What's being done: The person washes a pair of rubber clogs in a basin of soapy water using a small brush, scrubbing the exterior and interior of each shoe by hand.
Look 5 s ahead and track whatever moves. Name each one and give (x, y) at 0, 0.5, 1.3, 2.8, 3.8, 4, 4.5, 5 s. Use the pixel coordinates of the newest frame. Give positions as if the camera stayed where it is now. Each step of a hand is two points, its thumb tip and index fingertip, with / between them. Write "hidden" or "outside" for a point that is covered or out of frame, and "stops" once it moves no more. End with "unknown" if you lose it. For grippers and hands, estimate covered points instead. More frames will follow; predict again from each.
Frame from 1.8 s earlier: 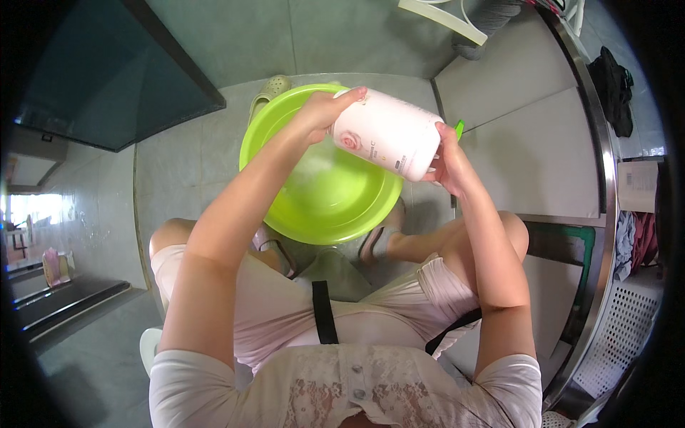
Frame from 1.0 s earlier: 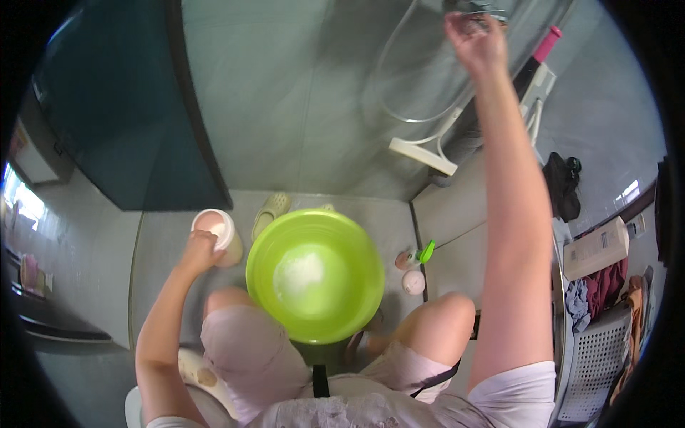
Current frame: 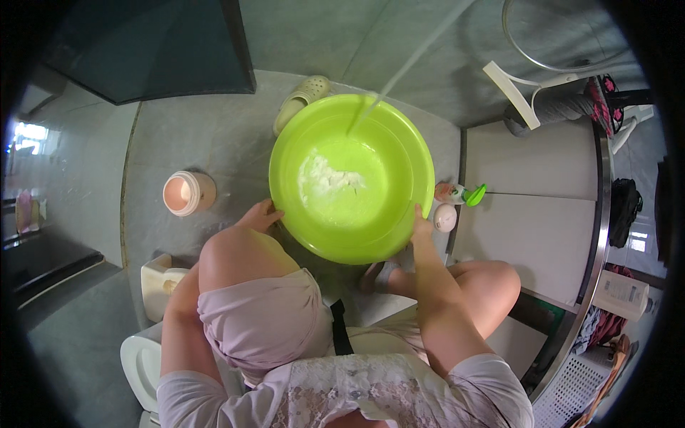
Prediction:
lime green basin: (351, 179) (384, 171) (356, 145) stops
pale green rubber clog: (364, 106) (364, 106) (349, 108) (368, 166) (365, 173) stops
pale green rubber clog: (301, 102) (301, 102) (301, 102) (287, 99) (309, 107) (339, 143) stops
small cream scrub brush: hidden (315, 120) (306, 127) (348, 181) stops
left hand: (285, 213)/(283, 204) (324, 210)/(328, 209) (328, 131)/(326, 114) (272, 104)/(269, 99) (261, 126)/(254, 115) (311, 141)/(310, 126) (376, 206)/(379, 177) (369, 152)/(362, 130)
right hand: (416, 204)/(414, 218) (402, 115)/(400, 111) (380, 174)/(391, 173) (366, 176)/(380, 178) (410, 168)/(427, 163) (496, 186)/(502, 176) (442, 272)/(444, 273) (421, 283)/(424, 285)

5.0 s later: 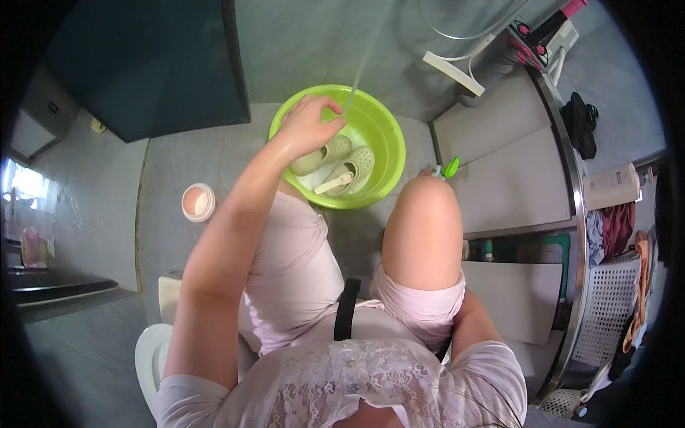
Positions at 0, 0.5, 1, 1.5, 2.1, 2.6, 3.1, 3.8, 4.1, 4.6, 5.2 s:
gray sock: hidden hidden hidden hidden (435, 163) (364, 129) hidden hidden hidden hidden hidden
gray sock: hidden hidden hidden hidden hidden hidden (291, 246) (284, 219) (289, 229) (279, 207) (330, 152)
left hand: (341, 122)/(334, 111) (374, 129)/(366, 119) (374, 130)/(366, 121) (381, 129)/(373, 122) (356, 123)/(351, 117) (353, 138)/(342, 129) (307, 150)/(297, 144) (328, 150)/(321, 148) (356, 137)/(348, 136) (366, 127)/(358, 127) (349, 143)/(337, 117)
right hand: (426, 263)/(429, 266) (425, 272)/(428, 273) (432, 265)/(435, 266) (433, 258)/(436, 258) (444, 157)/(437, 149) (365, 142)/(358, 126) (298, 248)/(305, 247) (284, 246)/(293, 249) (284, 247)/(291, 248) (296, 240)/(298, 240) (327, 139)/(326, 141)

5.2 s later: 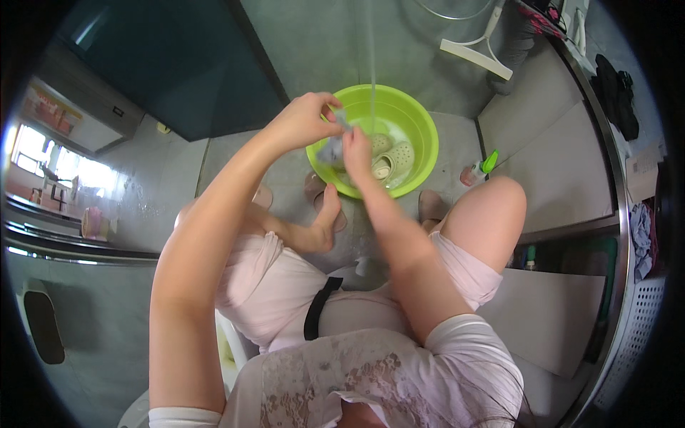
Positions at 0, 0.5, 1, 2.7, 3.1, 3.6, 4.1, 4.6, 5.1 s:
pale green rubber clog: (393, 162) (393, 162) (393, 162) (393, 162) (393, 170) (394, 146) (366, 156) (380, 136) (369, 143)
pale green rubber clog: (376, 144) (376, 144) (376, 144) (376, 144) (364, 167) (349, 135) (329, 117) (334, 120) (345, 99)
small cream scrub brush: (381, 170) (381, 170) (381, 170) (381, 170) (365, 193) (396, 169) (374, 168) (394, 147) (399, 170)
gray sock: hidden (354, 80) hidden (622, 96) hidden hidden hidden hidden hidden
gray sock: (335, 142) (364, 120) hidden (623, 109) hidden hidden hidden hidden hidden
left hand: (341, 131)/(333, 110) (367, 96)/(362, 81) (375, 72)/(380, 60) (370, 119)/(368, 122) (348, 177)/(344, 172) (334, 151)/(332, 139) (308, 135)/(306, 124) (321, 139)/(322, 121) (335, 115)/(328, 108)
right hand: (345, 133)/(347, 136) (373, 103)/(393, 56) unknown

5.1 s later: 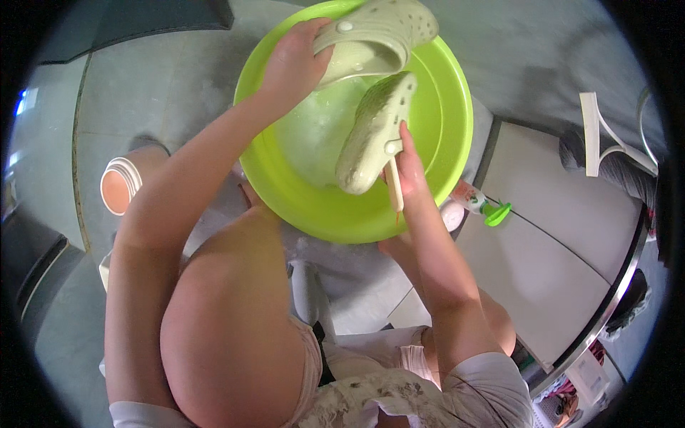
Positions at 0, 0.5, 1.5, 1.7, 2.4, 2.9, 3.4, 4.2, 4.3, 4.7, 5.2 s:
pale green rubber clog: (375, 132) (345, 78) stops
pale green rubber clog: (372, 39) (340, 76) (322, 84) (316, 128) (310, 145) (306, 146) (312, 143) (316, 142) (305, 149) stops
small cream scrub brush: (395, 174) (381, 151) (335, 144) (334, 142) (329, 134) (321, 134) (367, 129) (360, 111) (326, 123) (338, 115) (336, 118)
left hand: (329, 48)/(319, 25) (331, 98)/(318, 76) (317, 92)/(292, 70) (318, 122)/(300, 98) (314, 131)/(299, 127) (291, 138)/(289, 128) (304, 133)/(294, 131) (319, 148)/(301, 133) (316, 149)/(298, 135) unknown
right hand: (399, 121)/(375, 121) (373, 121)/(356, 112) (336, 145)/(340, 136) (363, 130)/(369, 125) (334, 128)/(351, 117) (327, 127)/(345, 129) (367, 120)/(377, 130) (345, 107)/(362, 115) (329, 115)/(349, 120) stops

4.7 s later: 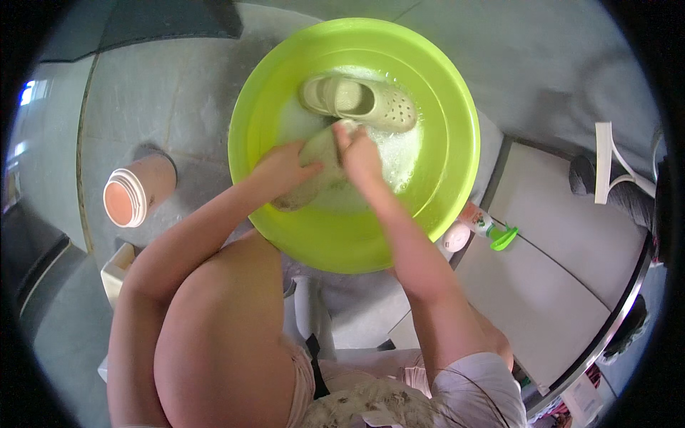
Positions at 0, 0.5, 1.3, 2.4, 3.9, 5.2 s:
pale green rubber clog: (314, 166) (315, 166) (320, 163) (329, 160) (324, 164) (317, 165)
small cream scrub brush: (348, 132) (346, 135) (354, 147) (310, 177) (326, 190) (360, 155)
right hand: (335, 125)/(356, 131) (337, 131)/(356, 135) (343, 152)/(362, 152) (309, 172)/(330, 168) (324, 181)/(344, 173) (355, 161)/(363, 153)

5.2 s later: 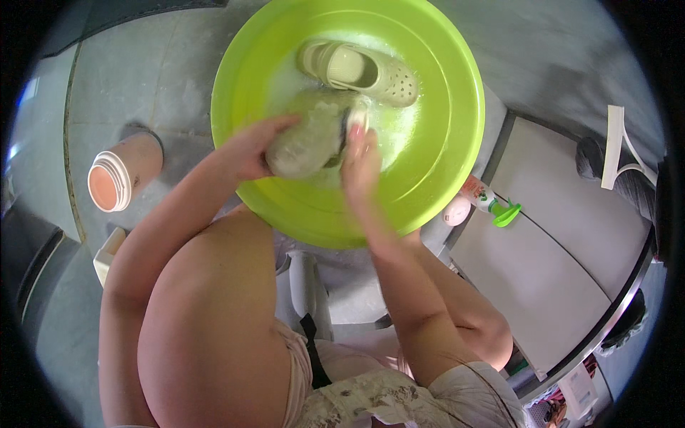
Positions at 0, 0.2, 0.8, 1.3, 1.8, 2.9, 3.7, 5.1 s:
pale green rubber clog: (310, 135) (312, 140) (311, 136) (293, 138) (291, 140) (299, 124) (296, 125) (293, 114)
small cream scrub brush: (356, 123) (333, 136) (362, 119) (355, 110) (322, 113) (329, 119) (316, 123) (372, 117)
left hand: (298, 116)/(308, 125) (302, 121)/(310, 128) (298, 117)/(308, 125) (288, 145)/(284, 107) (294, 146)/(292, 113) (283, 161)/(278, 134) (277, 166)/(271, 139) (279, 161)/(271, 140)
right hand: (351, 130)/(360, 122) (339, 126)/(349, 132) (365, 116)/(366, 129) (345, 117)/(354, 114) (323, 111)/(339, 118) (319, 127)/(334, 134) (283, 150)/(313, 142) (360, 116)/(372, 126)

